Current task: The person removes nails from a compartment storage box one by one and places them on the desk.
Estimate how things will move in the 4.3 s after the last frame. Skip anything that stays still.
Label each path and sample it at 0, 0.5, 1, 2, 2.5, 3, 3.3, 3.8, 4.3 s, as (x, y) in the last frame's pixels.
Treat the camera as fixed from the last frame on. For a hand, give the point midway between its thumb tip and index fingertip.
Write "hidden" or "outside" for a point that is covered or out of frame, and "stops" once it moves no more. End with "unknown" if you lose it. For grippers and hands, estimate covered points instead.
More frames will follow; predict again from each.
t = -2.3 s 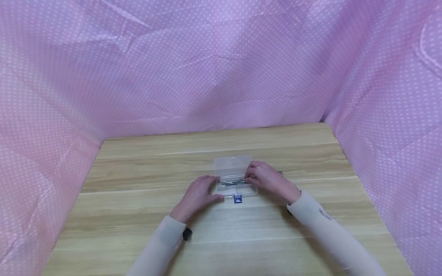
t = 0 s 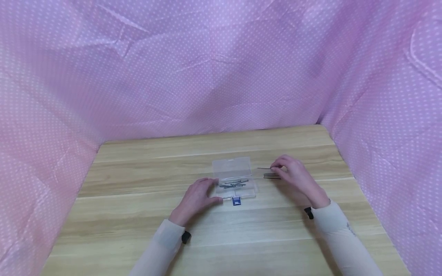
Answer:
right hand: (272, 170) (277, 167) (276, 169) (275, 171) (275, 171) (275, 168) (273, 164) (262, 167) (250, 174)

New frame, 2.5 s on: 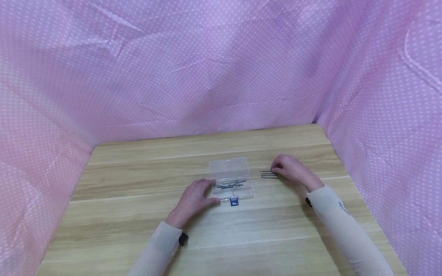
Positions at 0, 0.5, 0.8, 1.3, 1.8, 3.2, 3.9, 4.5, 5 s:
right hand: (272, 171) (272, 168) (270, 164) (259, 167) (247, 174) (233, 187) stops

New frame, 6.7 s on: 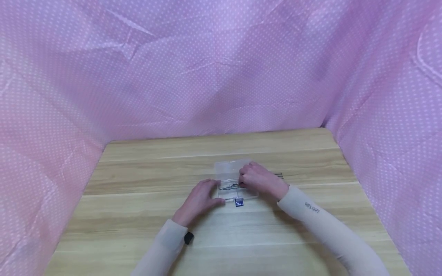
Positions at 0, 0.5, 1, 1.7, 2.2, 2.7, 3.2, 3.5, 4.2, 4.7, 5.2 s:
thin metal nail: hidden (239, 184) (242, 182) (253, 177) (263, 173) (271, 168) (274, 170) stops
right hand: (240, 187) (241, 186) (243, 184) (253, 180) (264, 175) (272, 170) (274, 171) (275, 172) (274, 172) (272, 169) (264, 169)

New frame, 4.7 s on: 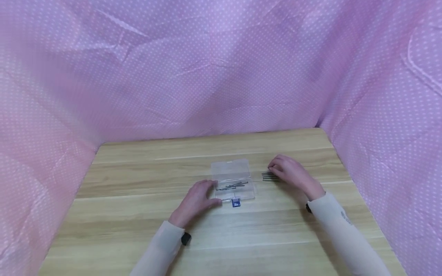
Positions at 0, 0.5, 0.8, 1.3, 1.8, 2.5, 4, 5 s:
right hand: (269, 170) (261, 170) (256, 173) (248, 178) (242, 183) (236, 186) stops

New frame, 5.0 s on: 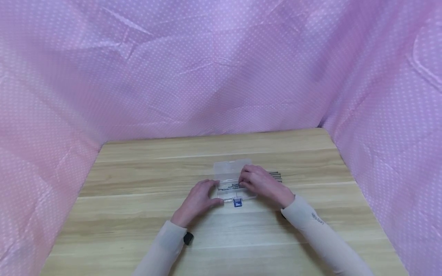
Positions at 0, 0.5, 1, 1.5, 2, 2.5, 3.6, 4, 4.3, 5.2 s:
thin metal nail: (239, 183) (243, 181) (247, 177) (252, 175) (259, 170) (265, 167) (272, 167) (271, 168) stops
right hand: (238, 186) (243, 184) (247, 180) (253, 177) (259, 172) (265, 169) (272, 169) stops

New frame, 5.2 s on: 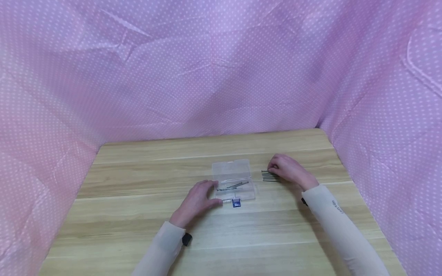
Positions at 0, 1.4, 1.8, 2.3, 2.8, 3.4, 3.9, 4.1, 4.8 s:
right hand: (269, 171) (251, 176) (243, 182) (236, 185) (235, 186) (235, 187) (236, 187) stops

